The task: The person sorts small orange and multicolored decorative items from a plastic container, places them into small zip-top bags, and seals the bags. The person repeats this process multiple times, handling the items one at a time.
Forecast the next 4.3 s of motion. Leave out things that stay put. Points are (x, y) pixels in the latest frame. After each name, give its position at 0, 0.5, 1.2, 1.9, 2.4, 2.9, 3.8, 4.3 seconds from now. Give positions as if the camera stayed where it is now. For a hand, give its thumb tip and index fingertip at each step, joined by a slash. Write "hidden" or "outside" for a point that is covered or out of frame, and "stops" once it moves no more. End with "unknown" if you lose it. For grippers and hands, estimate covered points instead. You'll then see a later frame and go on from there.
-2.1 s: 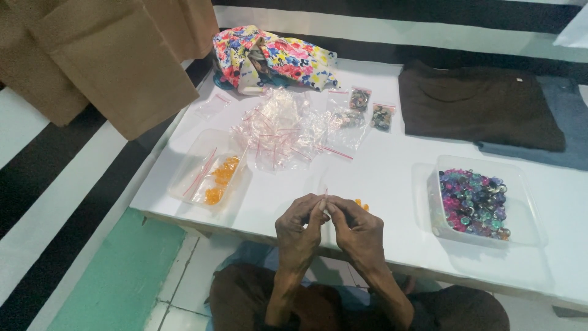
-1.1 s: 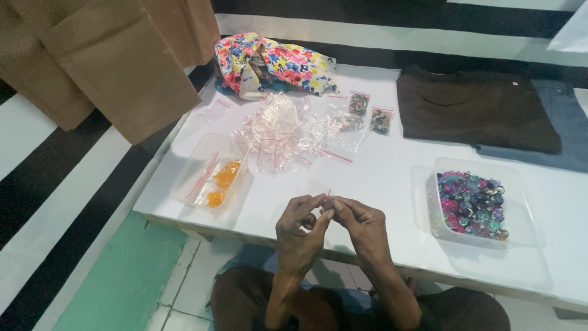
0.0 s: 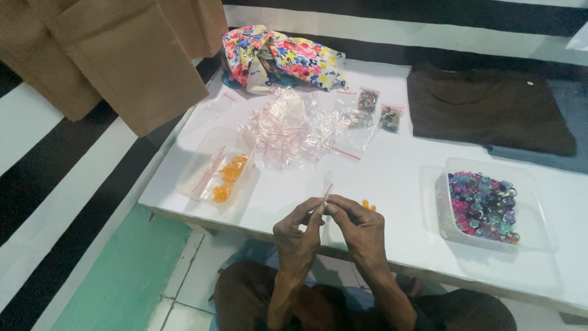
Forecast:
small clear zip-top bag: (327, 196) (330, 195) (328, 196) (328, 201) (330, 204) (326, 208) (336, 209) (343, 211)
left hand: (323, 209)/(326, 198) (328, 208)/(329, 197) (325, 208)/(330, 201) (326, 211)/(326, 201) (332, 210)/(328, 206) (321, 210)/(317, 212) (332, 205)/(331, 194) (344, 219)/(347, 200)
right hand: (329, 209)/(325, 197) (331, 207)/(327, 199) (330, 207)/(326, 200) (330, 210)/(324, 203) (332, 214)/(329, 205) (336, 212)/(337, 214) (341, 209)/(343, 204) (346, 204)/(340, 202)

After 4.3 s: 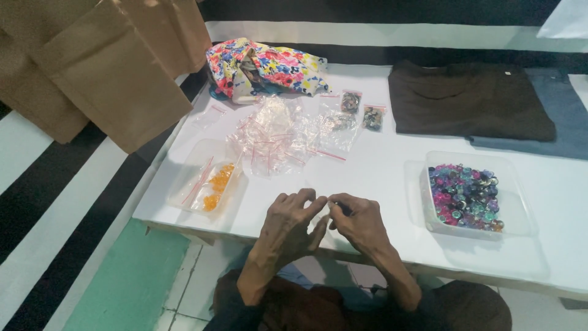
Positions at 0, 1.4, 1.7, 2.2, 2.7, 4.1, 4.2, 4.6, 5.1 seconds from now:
small clear zip-top bag: (327, 210) (326, 221) (322, 216) (315, 204) (323, 208) (330, 212) (329, 211) (327, 208) (326, 205)
left hand: (328, 218)/(330, 199) (327, 232)/(327, 211) (322, 223)/(323, 206) (318, 213)/(315, 192) (329, 217)/(327, 196) (336, 219)/(333, 198) (335, 219)/(334, 200) (334, 215)/(334, 197) (334, 210)/(333, 194)
right hand: (329, 203)/(324, 201) (329, 217)/(324, 216) (330, 214)/(325, 207) (362, 211)/(361, 200) (364, 216)/(356, 206) (359, 200)/(360, 196) (365, 200)/(366, 195) (353, 205)/(350, 195) (345, 204)/(333, 194)

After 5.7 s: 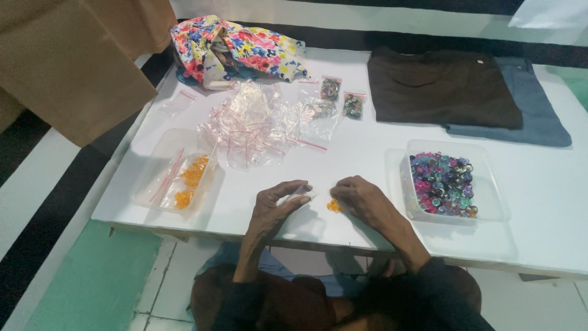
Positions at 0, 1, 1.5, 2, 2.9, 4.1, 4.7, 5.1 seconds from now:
small clear zip-top bag: (303, 196) (301, 199) (301, 201) (298, 197) (302, 201) (303, 215) (310, 214) (309, 220)
small orange beads: (334, 205) (330, 206) (330, 203) (305, 189) (330, 192) (300, 225) (310, 219) (308, 226)
left hand: (308, 199)/(308, 184) (309, 198)/(308, 184) (308, 199)/(306, 184) (309, 199)/(308, 184) (307, 201)/(307, 187) (316, 204)/(304, 187) (313, 207)/(303, 196) (321, 211)/(318, 207)
right hand: (347, 202)/(335, 192) (336, 212)/(336, 200) (338, 203)/(337, 198) (312, 190)/(304, 182) (334, 195)/(331, 186) (310, 209)/(309, 202) (328, 204)/(322, 203) (326, 208)/(320, 207)

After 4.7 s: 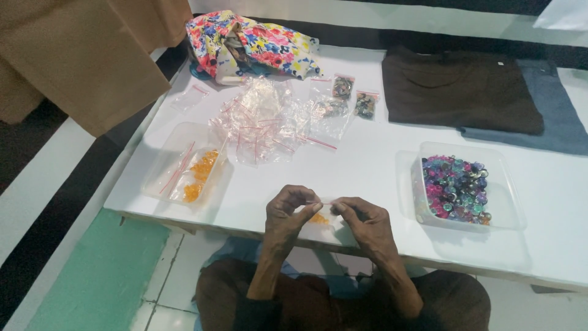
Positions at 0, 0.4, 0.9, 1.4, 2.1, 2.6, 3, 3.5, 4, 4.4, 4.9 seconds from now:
small clear zip-top bag: (320, 213) (318, 220) (252, 192) (195, 164) (199, 171) (200, 170) (200, 171) (201, 169) (205, 165) stops
small orange beads: (319, 219) (318, 225) (254, 201) (198, 165) (201, 174) (202, 170) (202, 172) (201, 169) (207, 166) stops
left hand: (322, 206)/(312, 195) (330, 211)/(328, 206) (241, 175)/(239, 174) (176, 147)/(169, 143) (194, 167)/(192, 162) (182, 167)/(187, 171) (190, 173)/(192, 176) (188, 172)/(192, 175) (197, 163)/(205, 160) (267, 185)/(272, 181) (411, 200)/(417, 198)
right hand: (338, 204)/(332, 203) (335, 208)/(330, 206) (264, 202)/(265, 193) (206, 157)/(212, 141) (197, 169)/(205, 168) (206, 179)/(210, 177) (207, 180)/(209, 176) (204, 180)/(205, 177) (215, 164)/(210, 150) (279, 180)/(276, 174) (453, 179)/(449, 171)

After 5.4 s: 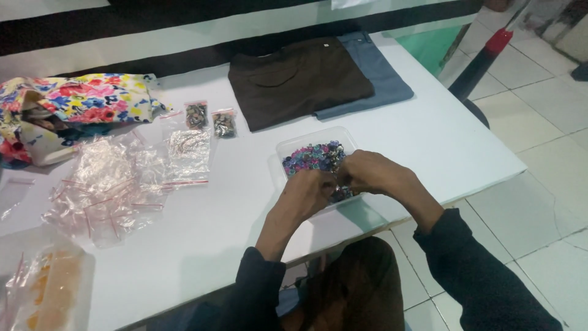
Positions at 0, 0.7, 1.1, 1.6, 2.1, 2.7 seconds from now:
right hand: (350, 189)/(345, 188) (342, 185)/(339, 187) (336, 164)/(332, 162) (350, 176)/(341, 176) (348, 182)/(347, 182) (349, 180)/(345, 178)

